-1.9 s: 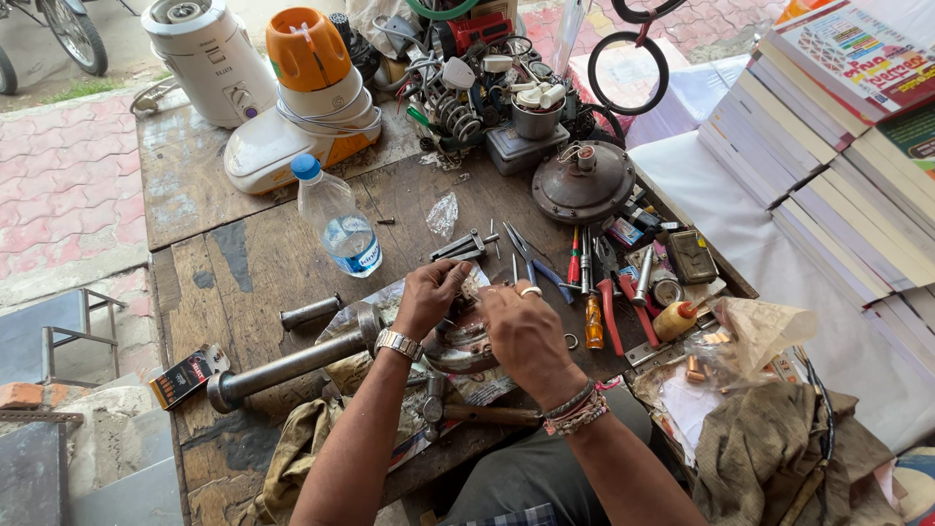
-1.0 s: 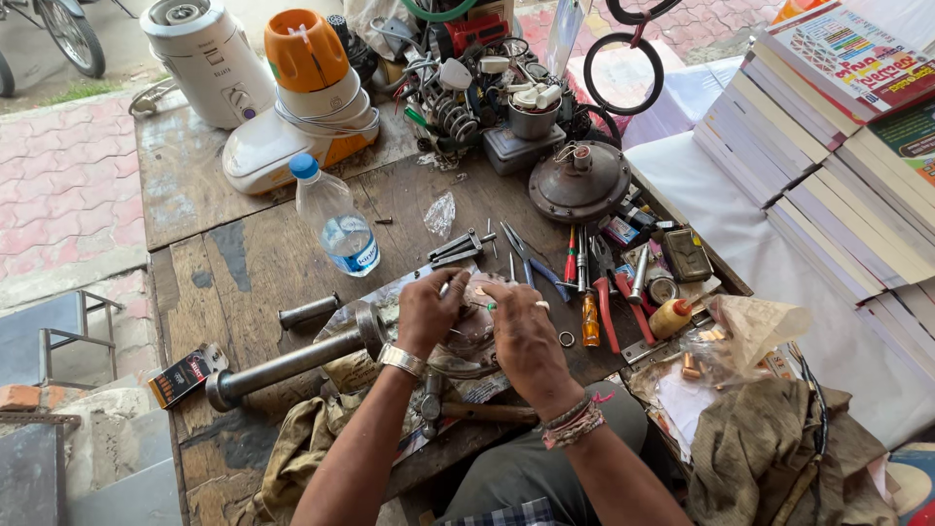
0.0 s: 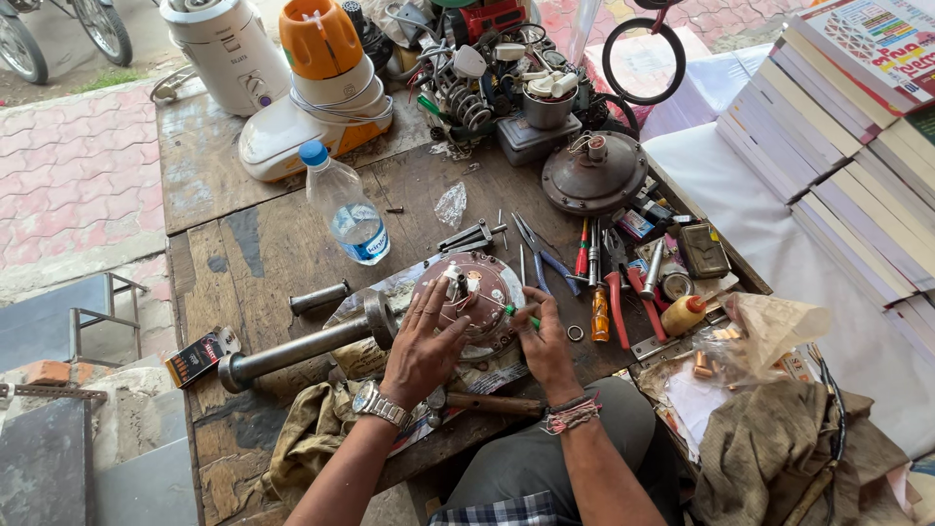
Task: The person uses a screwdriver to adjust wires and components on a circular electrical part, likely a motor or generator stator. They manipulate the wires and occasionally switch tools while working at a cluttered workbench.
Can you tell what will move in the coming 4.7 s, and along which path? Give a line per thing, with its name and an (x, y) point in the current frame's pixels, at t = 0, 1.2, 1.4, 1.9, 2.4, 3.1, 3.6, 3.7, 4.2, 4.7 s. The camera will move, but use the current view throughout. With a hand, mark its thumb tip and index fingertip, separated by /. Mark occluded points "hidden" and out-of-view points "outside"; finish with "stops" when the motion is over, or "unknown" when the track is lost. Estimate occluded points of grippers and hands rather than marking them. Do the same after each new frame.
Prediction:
left hand: (466, 337)/(469, 317) (472, 301)/(458, 311) stops

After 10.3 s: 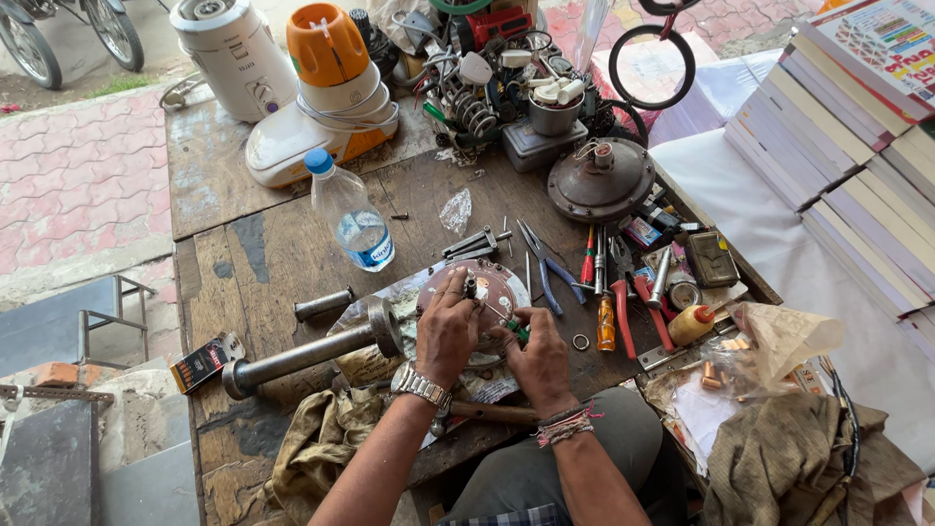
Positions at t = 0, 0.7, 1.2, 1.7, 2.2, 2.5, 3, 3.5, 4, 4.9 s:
small green screwdriver: (510, 323) (507, 326) (503, 329) (535, 352) (534, 351) (536, 349) (540, 347) (562, 327) (551, 346) (551, 346)
left hand: (477, 308)/(470, 312) (476, 309)/(473, 312) (476, 312)/(473, 309) (461, 331)/(458, 301) (490, 308)/(464, 263) (500, 297)/(509, 286) (492, 273)/(451, 302) (445, 379)/(432, 388) (476, 379)/(466, 384) (486, 314)/(466, 263)
right hand: (498, 331)/(518, 316) (498, 330)/(502, 312) (506, 315)/(497, 323) (535, 328)/(529, 332) (532, 318)/(529, 323) (534, 316)/(530, 321) (538, 316)/(534, 320) (556, 330)/(558, 310) (564, 278)/(581, 275) (562, 275)/(586, 276)

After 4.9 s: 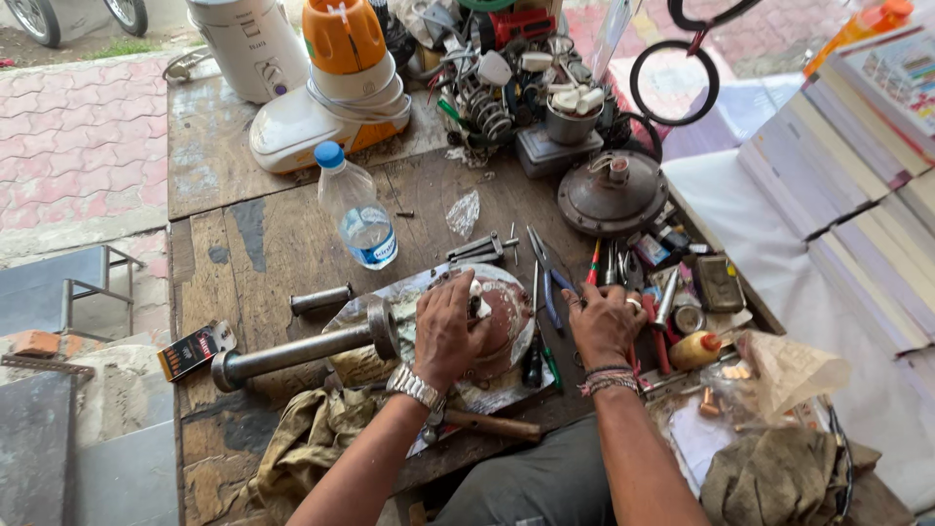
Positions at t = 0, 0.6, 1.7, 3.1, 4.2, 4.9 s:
long red-handled screwdriver: (593, 269) (593, 271) (538, 425) (477, 331) (448, 323) (441, 335)
two-probe test lead cable: (846, 475) (846, 475) (846, 475) (846, 475) (846, 475) (825, 489)
left hand: (485, 321)/(469, 268) (479, 324)/(470, 278) (484, 315)/(478, 271) (455, 368)/(464, 370) (428, 354)/(427, 343) (438, 399)/(430, 379)
right hand: (563, 286)/(587, 288) (565, 290)/(585, 301) (544, 452)/(532, 440) (480, 360)/(492, 335) (703, 516)/(712, 506) outside

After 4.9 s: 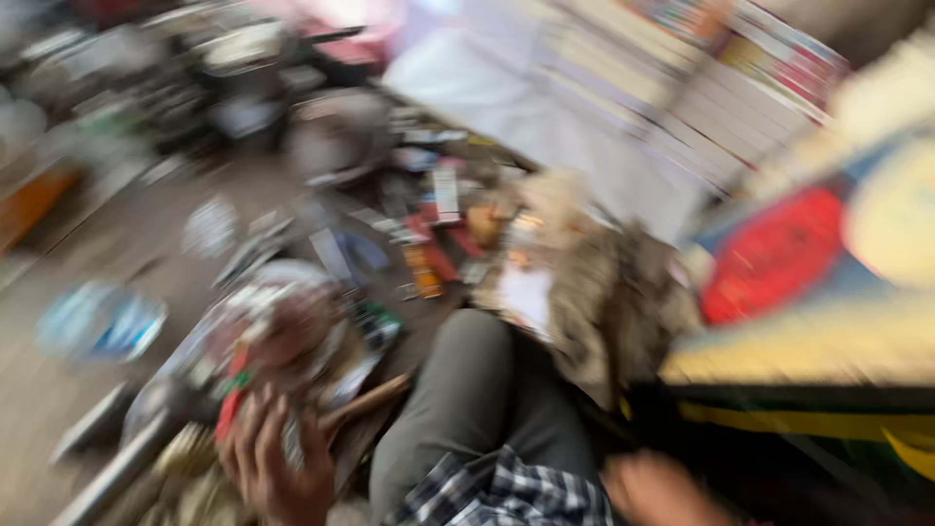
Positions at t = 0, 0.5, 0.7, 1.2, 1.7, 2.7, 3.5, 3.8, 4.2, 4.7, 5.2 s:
long red-handled screwdriver: (238, 368) (238, 368) (238, 368) (238, 368) (238, 368) (238, 368) (238, 368) (238, 368) (256, 343) (271, 334) (257, 350)
two-probe test lead cable: (620, 270) (618, 277) (636, 285) (551, 328) (437, 385) (671, 466) (428, 387) (419, 382) (384, 290) (357, 310) (354, 324)
left hand: (309, 411)/(285, 402) (385, 437)/(381, 436) (403, 439)/(399, 434) (456, 372)/(479, 346) (419, 373)/(437, 355) (463, 301)/(466, 295) (457, 399)/(469, 386) (462, 396)/(476, 391) (292, 358)/(255, 340) (286, 339)/(303, 347) (273, 358)/(294, 360)
right hand: (604, 454)/(608, 449) (607, 303)/(627, 291) (620, 291)/(632, 285) (553, 409)/(564, 381) (489, 439)/(486, 424) outside (445, 381)/(440, 369) (431, 383)/(431, 368) (387, 294)/(386, 273) (366, 313)/(363, 299) (361, 326)/(358, 312)

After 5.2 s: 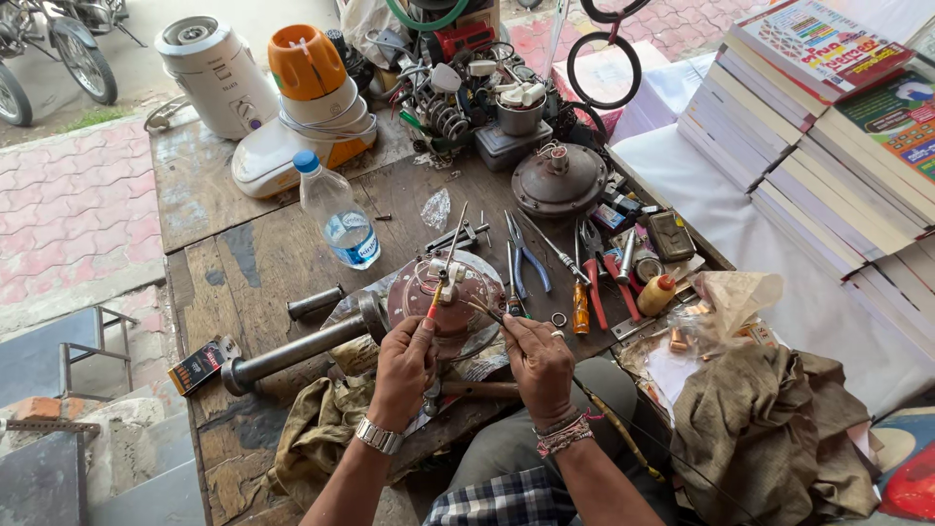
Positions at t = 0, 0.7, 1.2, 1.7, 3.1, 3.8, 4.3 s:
long red-handled screwdriver: (434, 302) (444, 303) (451, 307) (453, 304) (445, 309) (442, 308) (452, 314)
two-probe test lead cable: (504, 321) (501, 323) (513, 320) (514, 321) (541, 340) (549, 340) (562, 344)
left hand: (427, 322)/(439, 332) (435, 321)/(449, 333) (442, 329)/(458, 333) (444, 327)/(459, 331) (443, 333)/(453, 332) (445, 331)/(453, 329) (466, 332)/(452, 323)
right hand: (503, 330)/(507, 317) (501, 332)/(503, 317) (511, 324)/(513, 310) (512, 325)/(514, 311) (549, 324)/(533, 327) (555, 324)/(542, 325) (567, 334)/(554, 333)

